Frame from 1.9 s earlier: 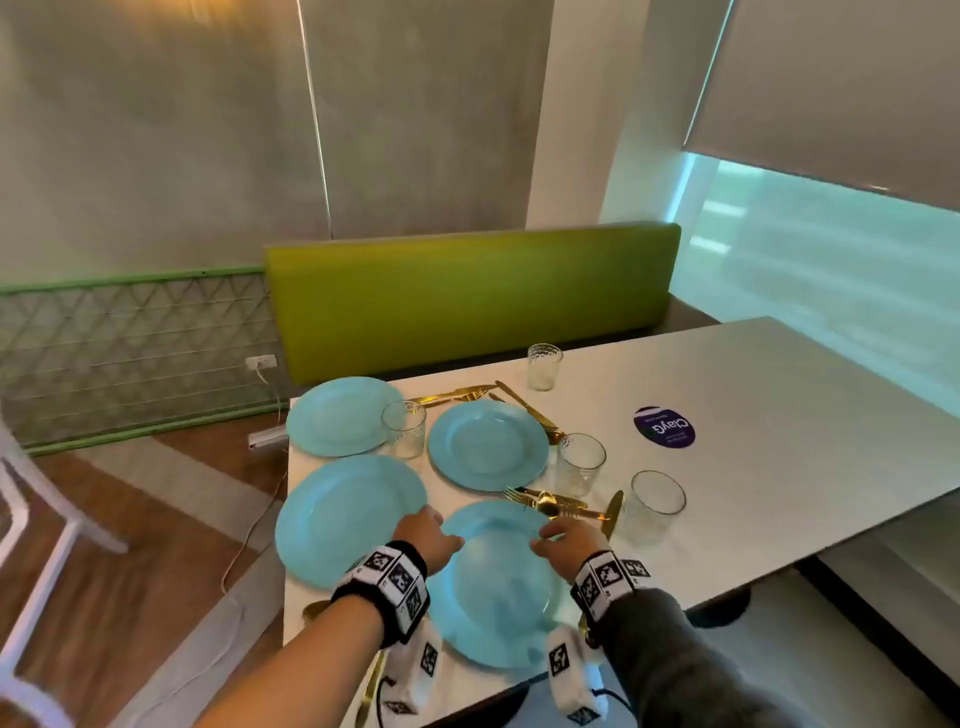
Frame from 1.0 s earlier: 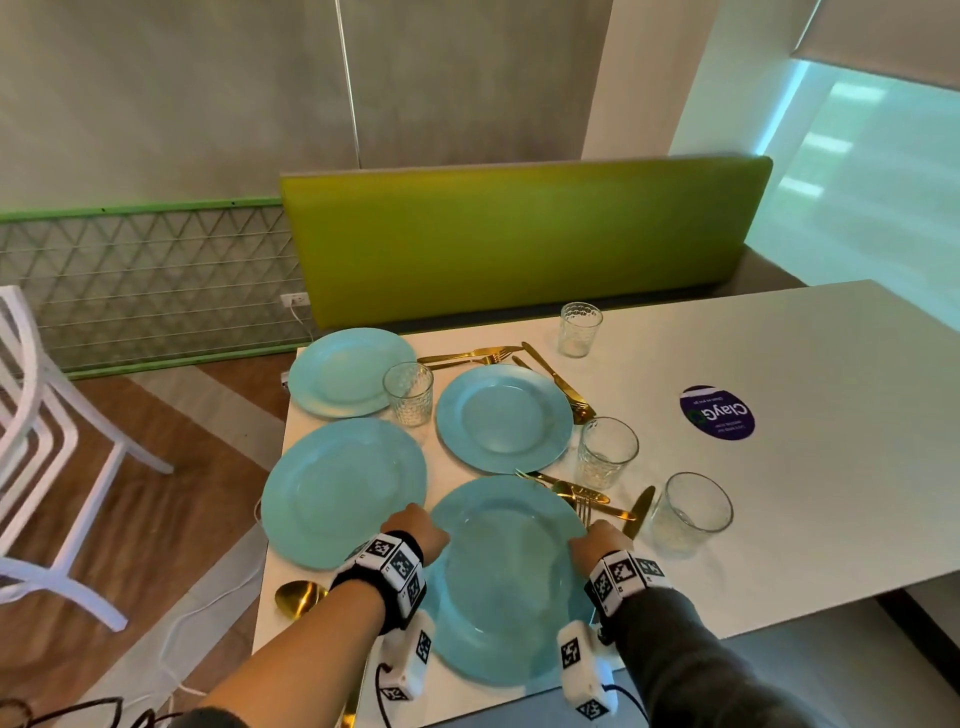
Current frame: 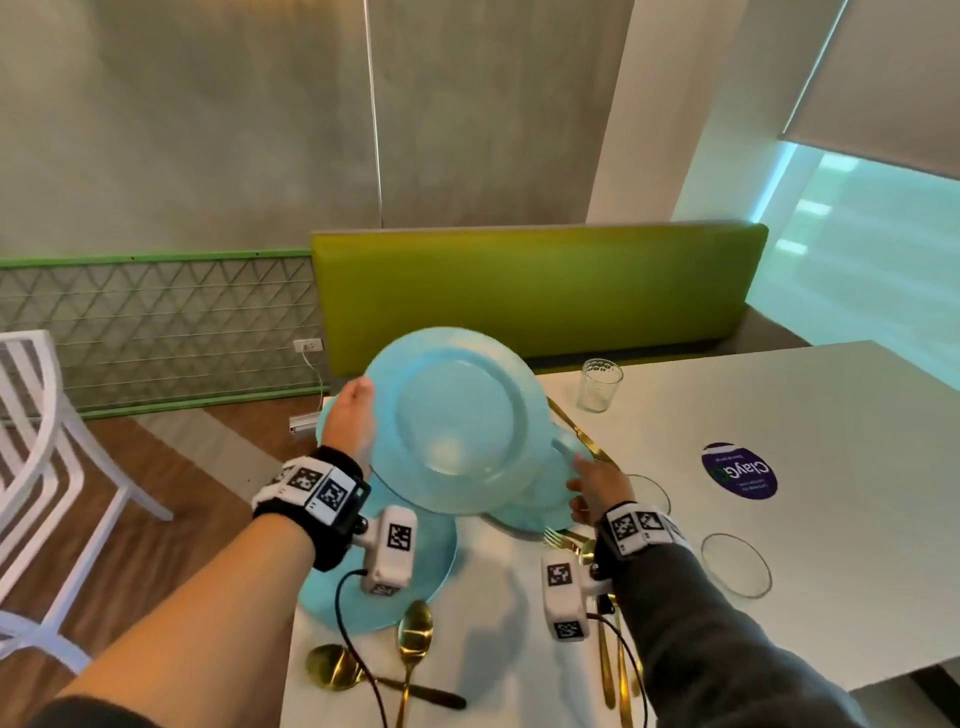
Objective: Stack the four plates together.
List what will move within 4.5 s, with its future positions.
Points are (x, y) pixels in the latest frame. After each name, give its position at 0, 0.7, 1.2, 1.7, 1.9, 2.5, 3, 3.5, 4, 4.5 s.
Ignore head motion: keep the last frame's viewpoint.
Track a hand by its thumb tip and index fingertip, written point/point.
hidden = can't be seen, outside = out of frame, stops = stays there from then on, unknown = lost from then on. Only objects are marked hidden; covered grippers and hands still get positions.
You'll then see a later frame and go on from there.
turquoise plate: (454, 420) (455, 383) (448, 401) (472, 396) (482, 398) (436, 407) (310, 442) (303, 425) (339, 381) hidden
turquoise plate: (540, 483) (537, 474) (536, 468) (565, 431) (577, 429) (440, 418) hidden hidden hidden hidden
turquoise plate: (375, 558) (375, 558) (375, 558) (375, 558) (375, 558) (375, 558) (375, 543) (387, 479) (483, 303) (430, 353)
left hand: (366, 383)/(386, 386) (375, 355)/(379, 360) (368, 372)/(381, 374) (385, 369)/(405, 378) (390, 369)/(410, 376) (351, 384)/(359, 377) (225, 441)/(249, 432) (214, 423)/(235, 414) (249, 376)/(261, 376) (332, 350)/(345, 351)

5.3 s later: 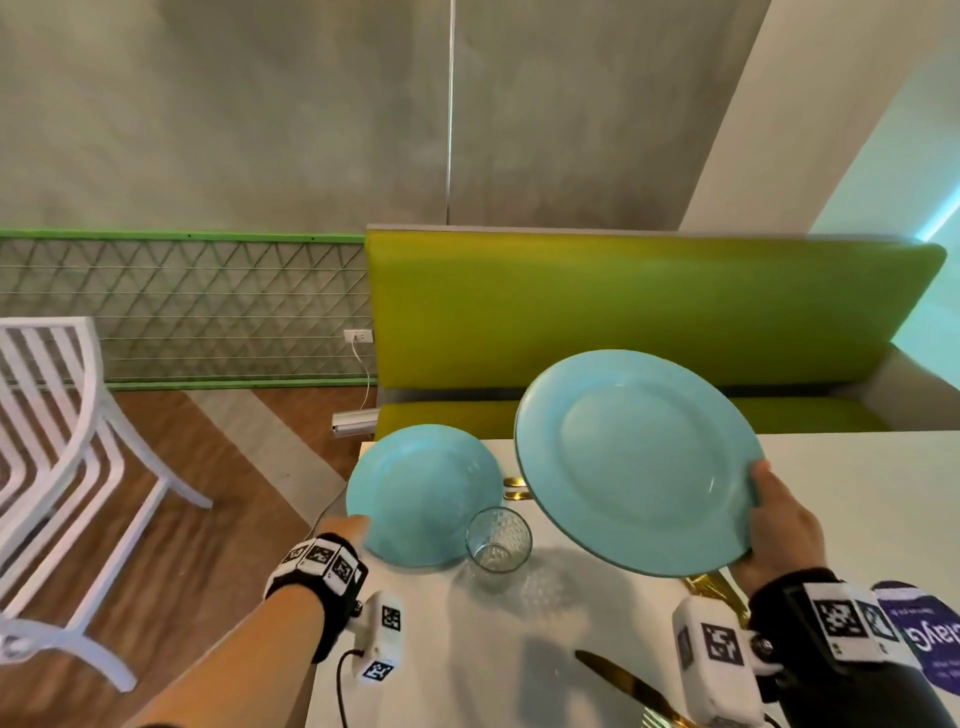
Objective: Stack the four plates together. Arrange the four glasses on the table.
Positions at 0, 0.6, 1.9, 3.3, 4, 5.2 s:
turquoise plate: (639, 461) (635, 470) (377, 465) (432, 495) stops
turquoise plate: (425, 494) (390, 446) hidden hidden hidden hidden
clear drinking glass: (498, 546) (498, 546) (498, 546) (498, 546) (510, 568) (394, 621)
clear drinking glass: (804, 717) (804, 717) (804, 717) (804, 717) (804, 717) (729, 656)
left hand: (376, 522)/(368, 533) (325, 448)/(320, 452) (301, 464)/(294, 445) (406, 521)/(368, 496) (524, 602)/(488, 534) (411, 669)/(390, 574)
right hand: (750, 456)/(726, 455) (745, 473)/(723, 473) (541, 443)/(540, 444) (597, 572)/(591, 571) (638, 677)/(631, 677) (676, 680)/(750, 637)

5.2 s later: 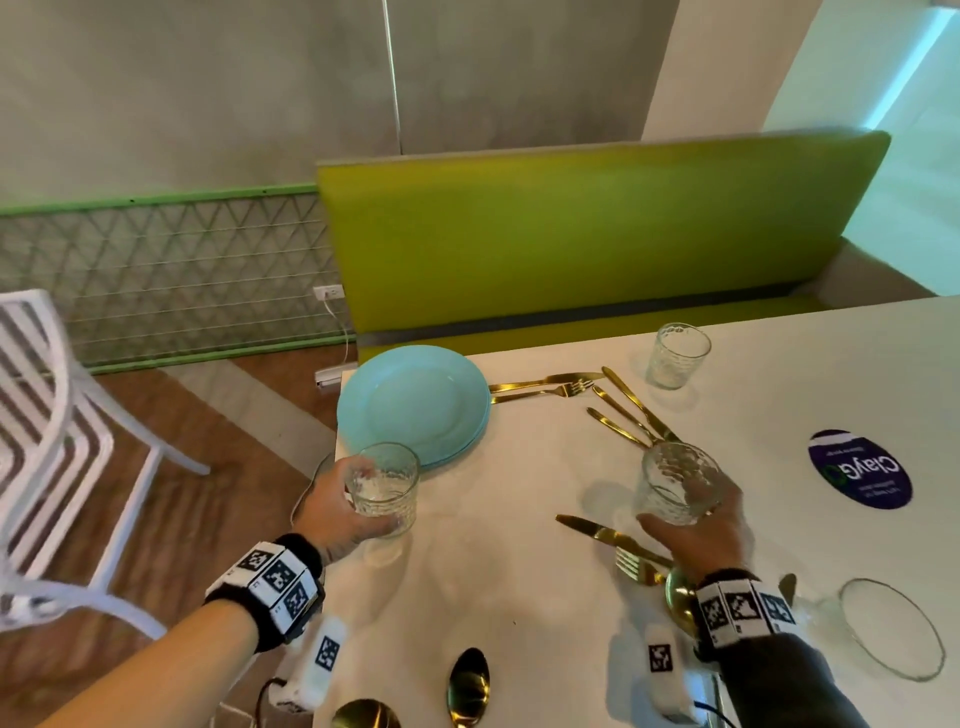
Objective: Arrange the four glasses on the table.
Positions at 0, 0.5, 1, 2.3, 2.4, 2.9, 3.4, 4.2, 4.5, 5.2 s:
clear drinking glass: (678, 485) (462, 487) (451, 485) hidden hidden (453, 484) stops
clear drinking glass: (677, 356) (677, 356) (677, 356) (677, 344) (676, 333) (729, 479) (683, 533) (382, 530) (366, 574) (395, 574)
clear drinking glass: (881, 629) (881, 629) (881, 629) (881, 629) (881, 629) (881, 629) (881, 629) (686, 568) (510, 581) (465, 577)
left hand: (405, 529)/(379, 469) (405, 538)/(378, 479) (404, 538)/(369, 470) (560, 326)/(552, 306) (595, 336)/(575, 302) (795, 600)/(733, 459) (767, 663)/(697, 514) (411, 630)/(402, 514) (378, 654)/(375, 555) (403, 648)/(392, 551)
right hand: (637, 516)/(699, 475) (454, 530)/(479, 470) (449, 533)/(479, 456) (654, 359)/(687, 342) (654, 350)/(684, 328) (718, 557)/(717, 455) (836, 691)/(951, 667) (655, 622)/(690, 548) (496, 635)/(521, 550) (458, 625)/(477, 546)

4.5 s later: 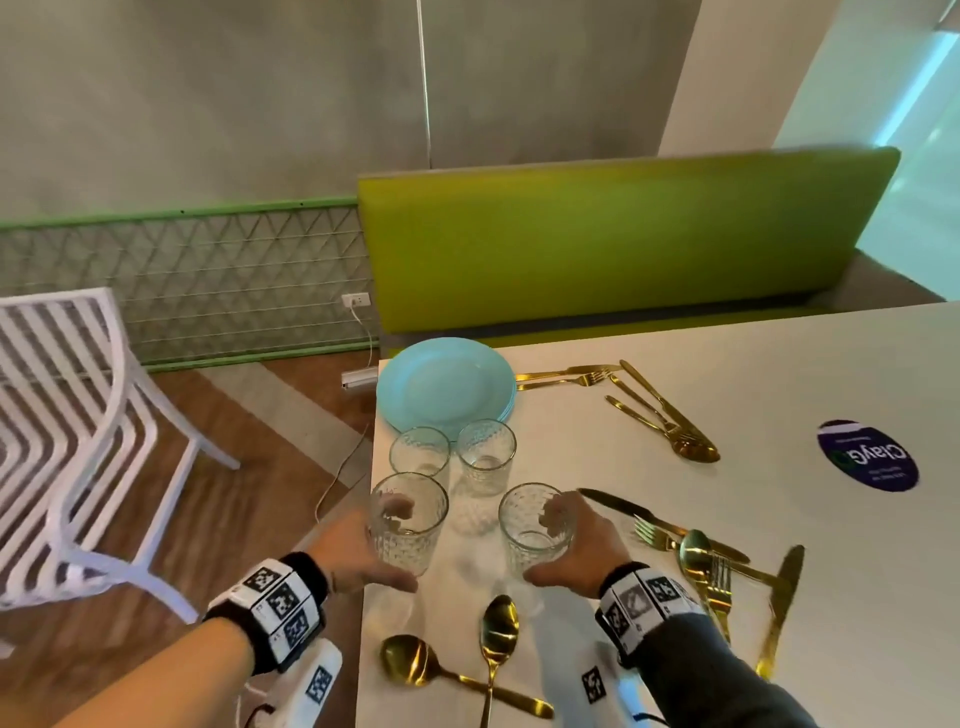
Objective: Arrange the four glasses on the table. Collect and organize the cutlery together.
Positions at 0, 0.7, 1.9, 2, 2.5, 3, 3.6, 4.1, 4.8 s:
clear drinking glass: (406, 524) (425, 530) (423, 520) stops
clear drinking glass: (535, 528) (496, 530) (498, 522) stops
bunch of gold cutlery: (480, 668) (480, 668) (480, 668) (479, 652) (493, 649) (462, 641) (511, 627) (586, 549) (614, 512)
gold spoon: (701, 573) (701, 573) (701, 573) (701, 573) (701, 573) (701, 573) (701, 573) (701, 573) (681, 552)
left hand: (420, 587)/(415, 507) (438, 591)/(426, 513) (402, 555)/(406, 531) (411, 563)/(416, 540) (435, 629)/(437, 610) (430, 635)/(432, 619) (512, 643)/(507, 668) (594, 532)/(616, 560) (632, 496)/(647, 514)
right hand: (522, 575)/(544, 508) (488, 572)/(504, 508) (474, 695)/(507, 653) (486, 687)/(506, 658) (503, 691)/(532, 674) (481, 679)/(484, 653) (501, 645)/(514, 661) (640, 619)/(647, 606) (685, 559)/(694, 580)

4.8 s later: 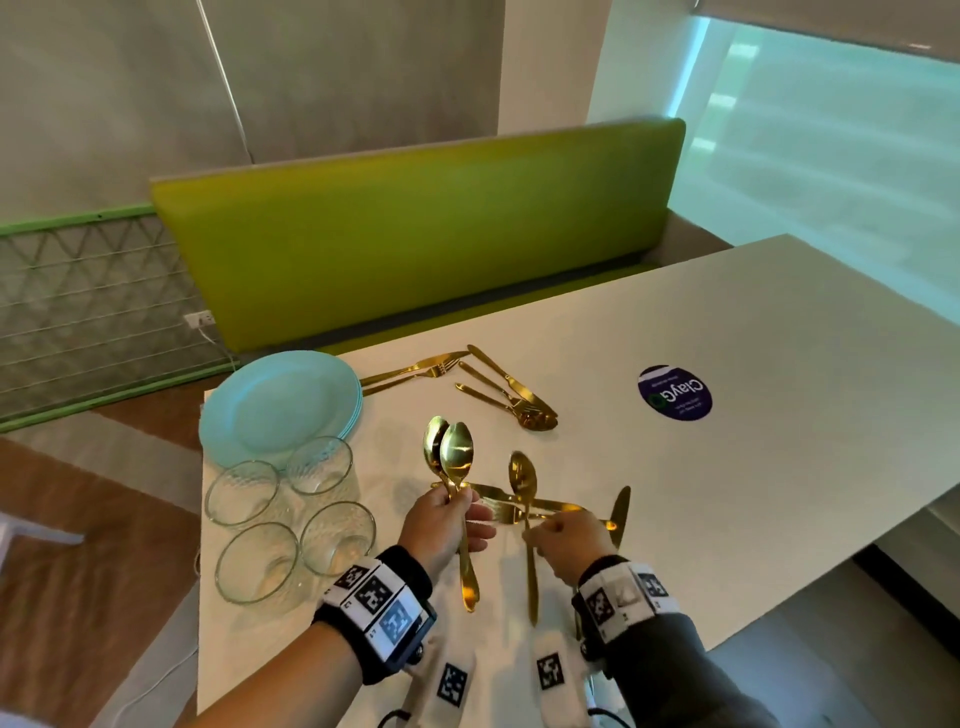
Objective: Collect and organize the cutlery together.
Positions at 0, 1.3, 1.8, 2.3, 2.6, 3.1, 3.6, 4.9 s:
bunch of gold cutlery: (458, 503) (426, 381) (424, 389) (410, 385) (425, 351) (405, 363) (367, 370) (466, 464)
gold spoon: (506, 407) (464, 413) (444, 358) hidden hidden hidden hidden hidden
gold fork: (497, 387) (497, 387) (492, 385) (487, 382) (465, 390) (423, 352) hidden hidden
left hand: (466, 485)/(481, 499) (433, 372)/(440, 384) (429, 390)/(432, 398) (414, 379)/(419, 390) (428, 347)/(427, 360) (406, 361)/(408, 374) (371, 360)/(377, 369) (474, 458)/(483, 471)
right hand: (526, 530)/(534, 548) (471, 406)/(471, 403) (448, 357)/(445, 358) (504, 387)/(507, 388) (475, 377)/(469, 375) (429, 390)/(428, 372) (414, 383)/(408, 380) (558, 564)/(568, 555)

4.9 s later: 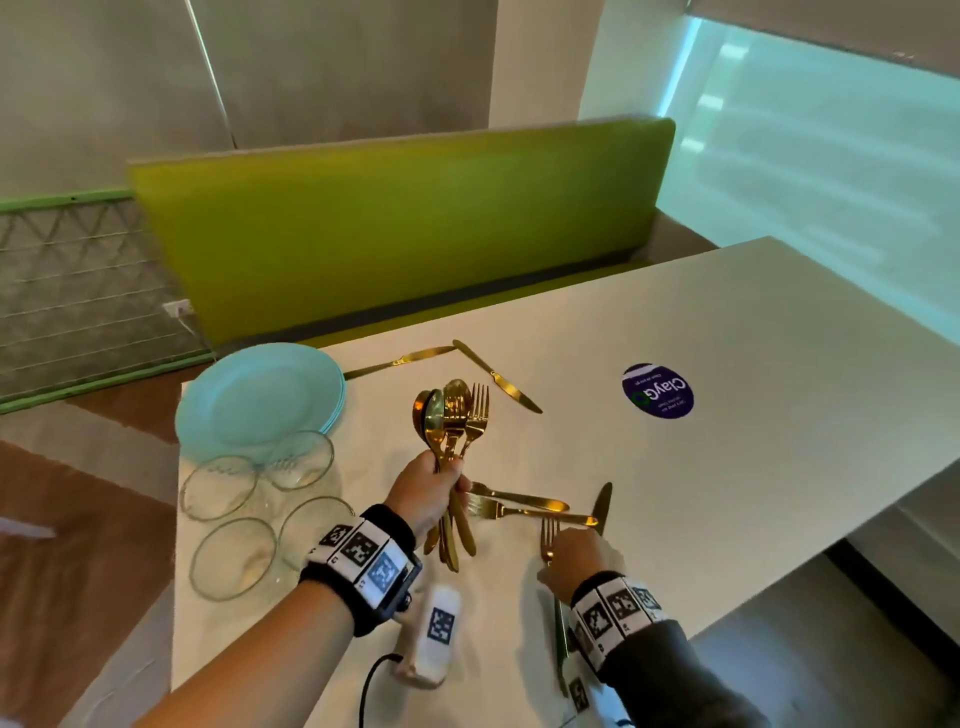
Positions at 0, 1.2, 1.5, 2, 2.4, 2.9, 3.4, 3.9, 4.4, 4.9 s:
bunch of gold cutlery: (449, 462) (477, 503) (450, 478) (431, 476) (431, 470) (463, 483) (402, 504) (382, 485) (382, 477) (385, 477)
gold fork: (554, 578) (486, 502) hidden hidden hidden hidden hidden hidden hidden hidden
gold fork: (522, 512) (522, 512) (522, 512) (511, 516) (505, 446) (471, 479) hidden hidden hidden hidden
gold knife: (507, 497) (507, 497) (507, 497) (507, 497) (507, 497) (507, 497) (507, 497) (507, 497) (507, 497) (485, 494)
left hand: (457, 456)/(465, 470) (484, 488)/(502, 498) (458, 469)/(470, 478) (442, 471)/(452, 475) (441, 462)/(450, 465) (467, 471)/(484, 481) (412, 495)/(419, 499) (388, 494)/(373, 501) (401, 495)/(361, 492) (398, 488)/(351, 473)
right hand: (540, 562)/(550, 553) (477, 514)/(493, 525) (523, 498)/(531, 499) (532, 509)/(528, 503) (502, 463)/(508, 466) (470, 486)/(472, 494) (469, 521)/(484, 513) (488, 494)/(496, 488) (499, 491)/(505, 483) (503, 496)/(504, 481)

